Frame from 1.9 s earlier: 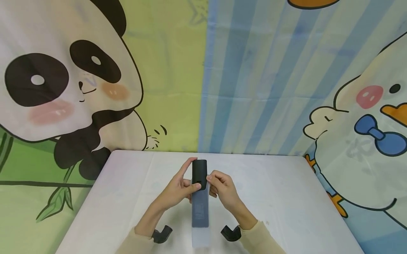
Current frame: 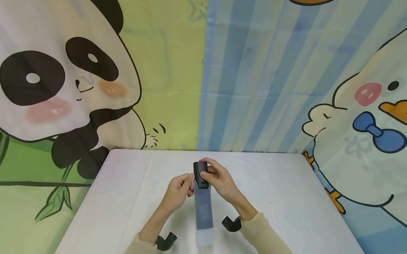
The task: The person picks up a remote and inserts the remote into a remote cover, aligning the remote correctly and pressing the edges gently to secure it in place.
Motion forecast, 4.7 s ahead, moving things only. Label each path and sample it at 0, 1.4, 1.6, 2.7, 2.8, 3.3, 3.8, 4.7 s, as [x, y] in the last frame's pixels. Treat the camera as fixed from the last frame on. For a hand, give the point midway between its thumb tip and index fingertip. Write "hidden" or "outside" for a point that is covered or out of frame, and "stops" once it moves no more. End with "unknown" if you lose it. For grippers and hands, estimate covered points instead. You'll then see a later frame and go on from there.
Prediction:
black remote control: [203, 195] [201, 198] [201, 193] [206, 199] [206, 199] [207, 198] [206, 193] [210, 210]
translucent remote cover: [203, 213] [201, 216] [202, 210] [206, 213] [206, 213] [206, 211] [204, 206] [212, 222]
left hand: [192, 184] [198, 174] [198, 170] [197, 184] [197, 183] [199, 195] [197, 193] [197, 204]
right hand: [199, 168] [208, 184] [207, 181] [204, 170] [205, 171] [207, 171] [208, 166] [205, 179]

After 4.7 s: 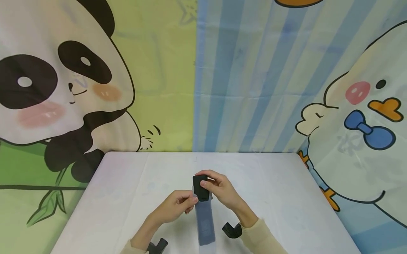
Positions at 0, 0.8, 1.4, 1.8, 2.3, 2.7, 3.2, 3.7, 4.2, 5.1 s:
black remote control: [203, 210] [199, 202] [200, 206] [195, 199] [199, 185] [202, 187] [190, 193] [186, 199] [182, 199] [181, 198]
translucent remote cover: [205, 222] [200, 214] [203, 216] [197, 207] [198, 180] [202, 179] [190, 186] [187, 192] [183, 192] [183, 191]
left hand: [191, 204] [196, 192] [196, 196] [193, 193] [197, 193] [195, 191] [187, 183] [186, 187] [182, 189] [182, 182]
right hand: [198, 179] [205, 183] [205, 192] [202, 194] [207, 187] [205, 189] [195, 198] [196, 195] [190, 196] [192, 203]

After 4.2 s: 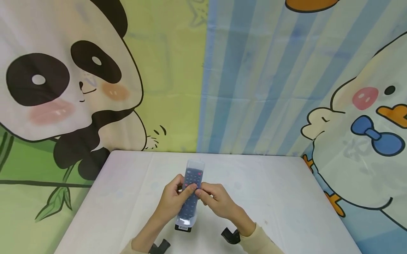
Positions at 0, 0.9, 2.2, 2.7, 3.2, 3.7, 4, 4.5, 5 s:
black remote control: [189, 199] [188, 198] [208, 203] [208, 212] [196, 209] [189, 207] [189, 209] [195, 209] [201, 209]
translucent remote cover: [190, 193] [190, 192] [206, 198] [207, 206] [195, 203] [189, 199] [189, 204] [195, 204] [201, 203]
left hand: [189, 189] [189, 182] [196, 200] [195, 200] [190, 190] [186, 181] [189, 184] [191, 189] [189, 189]
right hand: [197, 197] [199, 204] [202, 189] [202, 198] [202, 196] [199, 201] [200, 205] [192, 193] [197, 190]

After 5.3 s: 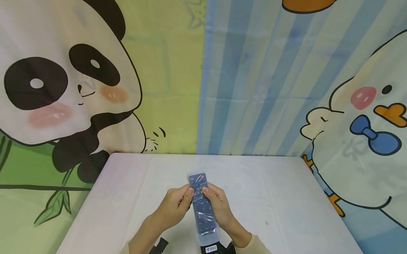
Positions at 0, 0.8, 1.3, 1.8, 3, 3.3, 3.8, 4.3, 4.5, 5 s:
black remote control: [203, 212] [203, 219] [197, 215] [189, 213] [190, 198] [192, 195] [198, 203] [210, 190] [214, 188] [213, 187]
translucent remote cover: [203, 207] [202, 214] [196, 209] [188, 207] [188, 193] [191, 190] [199, 200] [210, 185] stops
left hand: [190, 198] [187, 202] [189, 195] [185, 187] [182, 173] [184, 170] [200, 179] [201, 191] [204, 193] [204, 197]
right hand: [197, 192] [196, 202] [198, 200] [198, 205] [198, 202] [201, 201] [196, 181] [210, 169] [212, 164] [208, 163]

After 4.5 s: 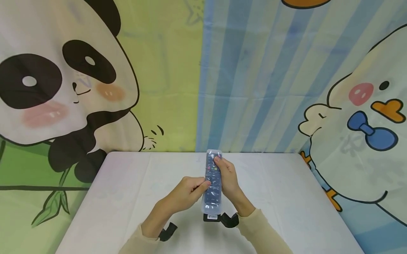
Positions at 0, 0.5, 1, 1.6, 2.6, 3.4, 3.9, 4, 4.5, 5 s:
black remote control: [213, 186] [212, 185] [200, 182] [195, 183] [206, 195] [208, 197] [210, 203] [210, 204] [211, 204] [214, 205]
translucent remote cover: [213, 182] [211, 181] [200, 178] [195, 180] [206, 193] [208, 195] [210, 201] [210, 201] [211, 202] [214, 203]
left hand: [203, 192] [203, 196] [202, 176] [197, 175] [197, 188] [197, 196] [193, 184] [193, 185] [193, 188] [196, 193]
right hand: [211, 162] [207, 161] [207, 168] [205, 180] [205, 181] [204, 178] [203, 184] [203, 183] [203, 184] [205, 186]

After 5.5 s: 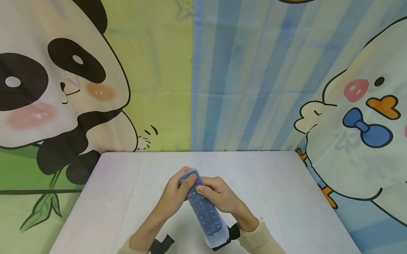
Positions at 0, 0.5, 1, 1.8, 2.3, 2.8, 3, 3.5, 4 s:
black remote control: [203, 208] [196, 209] [184, 199] [178, 194] [176, 187] [190, 187] [193, 187] [197, 194] [195, 198]
translucent remote cover: [203, 207] [195, 207] [183, 197] [177, 192] [176, 186] [190, 187] [193, 187] [197, 194] [195, 198]
left hand: [195, 180] [187, 185] [178, 174] [170, 168] [169, 162] [180, 168] [181, 172] [182, 184] [182, 186]
right hand: [194, 192] [190, 191] [192, 199] [189, 206] [191, 204] [184, 185] [187, 185] [190, 190] [188, 196]

